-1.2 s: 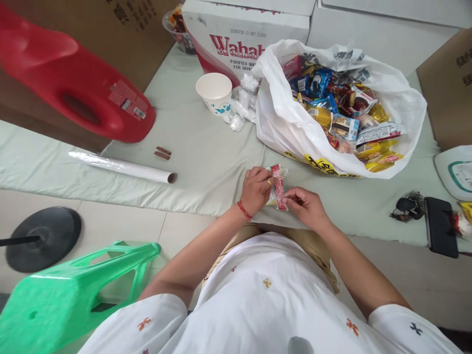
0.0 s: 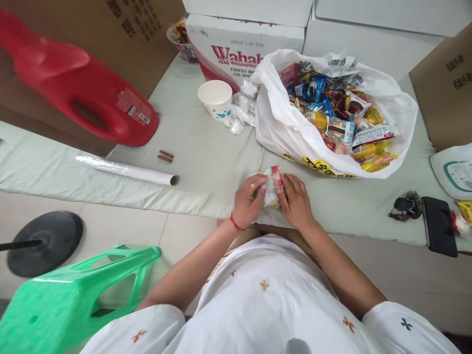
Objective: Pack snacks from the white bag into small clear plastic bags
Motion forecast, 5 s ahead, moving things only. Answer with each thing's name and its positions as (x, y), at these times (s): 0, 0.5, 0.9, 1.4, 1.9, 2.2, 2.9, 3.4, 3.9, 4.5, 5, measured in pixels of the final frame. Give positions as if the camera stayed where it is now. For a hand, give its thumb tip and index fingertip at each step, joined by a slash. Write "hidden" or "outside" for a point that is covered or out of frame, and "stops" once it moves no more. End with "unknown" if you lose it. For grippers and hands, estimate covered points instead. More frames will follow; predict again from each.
small clear bag of yellow and green snack packets: (271, 186) (269, 185) (269, 188) (268, 187) (265, 181) (270, 185) (262, 189) (263, 187) (373, 244) (411, 82) (411, 82)
left hand: (264, 185)/(269, 179) (263, 197)/(271, 185) (260, 177)/(263, 173) (265, 198)/(268, 186) (271, 213)/(276, 194) (270, 205)/(276, 193) (265, 193)/(258, 183) (255, 183)/(256, 179) (258, 193)/(256, 193) (236, 188)/(236, 189) (243, 131)/(235, 126)

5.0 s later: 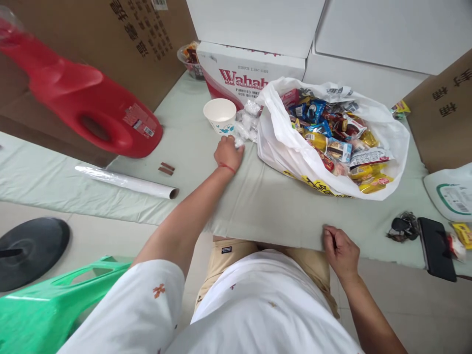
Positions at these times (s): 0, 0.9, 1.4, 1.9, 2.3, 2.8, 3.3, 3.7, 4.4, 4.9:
empty clear plastic bag: (238, 141) (279, 215) (282, 210) (293, 224) (306, 226) (319, 247) (310, 232) (304, 229) (302, 227) (320, 231)
left hand: (246, 146)/(237, 142) (273, 215)/(268, 219) (265, 208)/(258, 213) (266, 210)/(258, 215) (273, 211)/(267, 216) (289, 224)/(281, 227) (280, 206)/(270, 207) (300, 219)/(294, 226) (285, 207)/(278, 215) (291, 225)/(284, 227)
right hand: (327, 233)/(322, 229) (289, 217)/(281, 210) (313, 214)/(304, 210) (318, 228)/(317, 224) (334, 225)/(325, 210) (343, 235)/(332, 231) (307, 225)/(304, 228) (303, 222)/(301, 225) (305, 219)/(302, 224) (316, 217)/(319, 216)

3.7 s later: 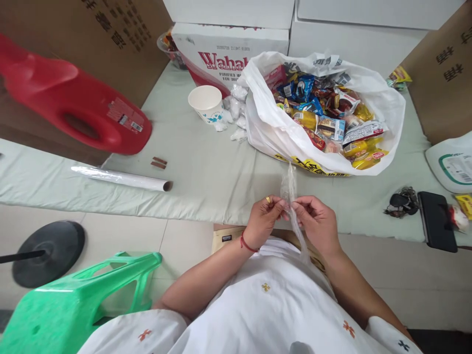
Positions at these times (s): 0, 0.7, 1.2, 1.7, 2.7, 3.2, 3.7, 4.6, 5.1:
empty clear plastic bag: (293, 207) (290, 207) (313, 211) (314, 210) (304, 224) (288, 204) (281, 208) (284, 197) (286, 205)
left hand: (289, 199)/(285, 207) (272, 188)/(269, 198) (283, 207)/(276, 210) (323, 198)/(309, 203) (286, 202)/(279, 212) (283, 200)/(278, 214) (272, 194)/(270, 210) (270, 188)/(271, 206) (276, 193)/(274, 208)
right hand: (293, 202)/(292, 205) (295, 200)/(294, 206) (309, 198)/(312, 198) (331, 204)/(330, 208) (310, 203)/(307, 212) (293, 196)/(292, 204) (300, 188)/(293, 198) (288, 205)/(288, 214) (290, 209)/(289, 216)

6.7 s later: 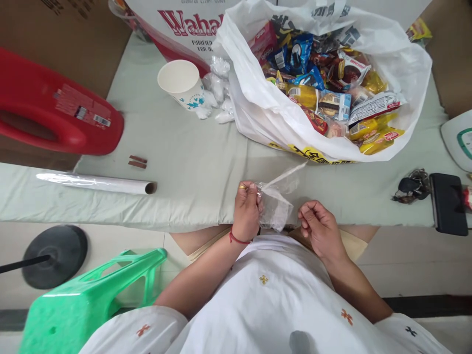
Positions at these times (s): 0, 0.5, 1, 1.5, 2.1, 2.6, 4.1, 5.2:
empty clear plastic bag: (276, 200) (281, 209) (287, 215) (290, 215) (299, 198) (303, 198) (295, 197) (276, 203)
left hand: (255, 178)/(252, 190) (265, 194)/(263, 203) (271, 198)/(269, 205) (282, 214)/(280, 219) (276, 199)/(271, 186) (292, 193)/(285, 202) (266, 180)/(264, 194) (257, 176)/(258, 191)
right hand: (303, 206)/(303, 214) (296, 191)/(294, 191) (296, 202)/(294, 199) (300, 206)/(297, 206) (302, 199)/(297, 203) (323, 189)/(307, 194) (290, 202)/(285, 195) (292, 204)/(293, 199)

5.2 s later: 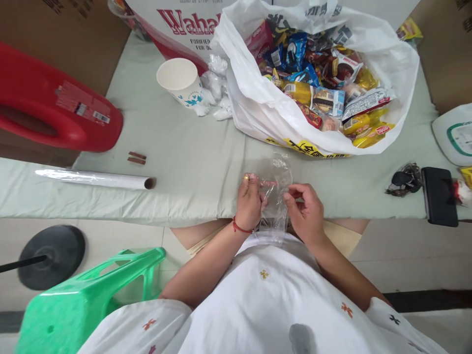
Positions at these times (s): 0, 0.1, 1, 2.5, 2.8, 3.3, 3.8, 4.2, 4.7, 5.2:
empty clear plastic bag: (274, 195) (272, 195) (271, 194) (269, 199) (266, 201) (265, 207) (269, 189) (253, 178) (259, 190) (271, 200)
left hand: (255, 169)/(256, 184) (257, 171)/(258, 186) (257, 176)/(256, 190) (240, 174)/(240, 190) (235, 174)/(234, 189) (239, 180)/(238, 195) (229, 174)/(229, 190) (215, 157)/(223, 175) (217, 167)/(219, 181) (229, 176)/(228, 190)
right hand: (289, 196)/(290, 191) (278, 194)/(283, 188) (284, 188)/(288, 196) (306, 187)/(310, 195) (308, 193)/(311, 202) (273, 190)/(270, 187) (321, 156)/(317, 160) (271, 190)/(263, 193) (282, 193)/(286, 196) (309, 225)/(311, 230)

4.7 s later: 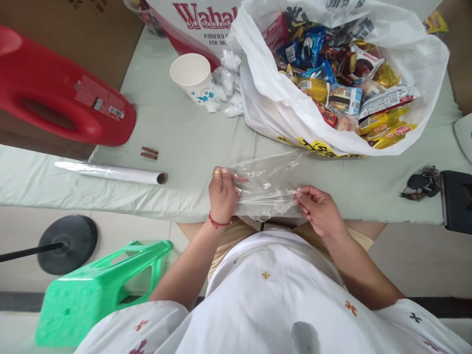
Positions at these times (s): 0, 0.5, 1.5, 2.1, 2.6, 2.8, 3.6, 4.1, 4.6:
empty clear plastic bag: (269, 189) (281, 200) (274, 196) (274, 196) (280, 192) (278, 193) (270, 191) (266, 189) (265, 191)
left hand: (229, 165)/(229, 179) (240, 174)/(238, 188) (232, 179)/(232, 194) (230, 177)/(230, 192) (232, 177)/(231, 191) (236, 174)/(235, 186) (230, 168)/(230, 181) (222, 164)/(222, 175) (220, 163)/(220, 174)
right hand: (293, 193)/(296, 196) (320, 226)/(320, 231) (313, 186)/(298, 178) (311, 198)/(292, 190) (328, 163)/(329, 166) (323, 159)/(323, 163) (306, 182)/(310, 180) (329, 161)/(333, 166) (305, 189)/(309, 186)

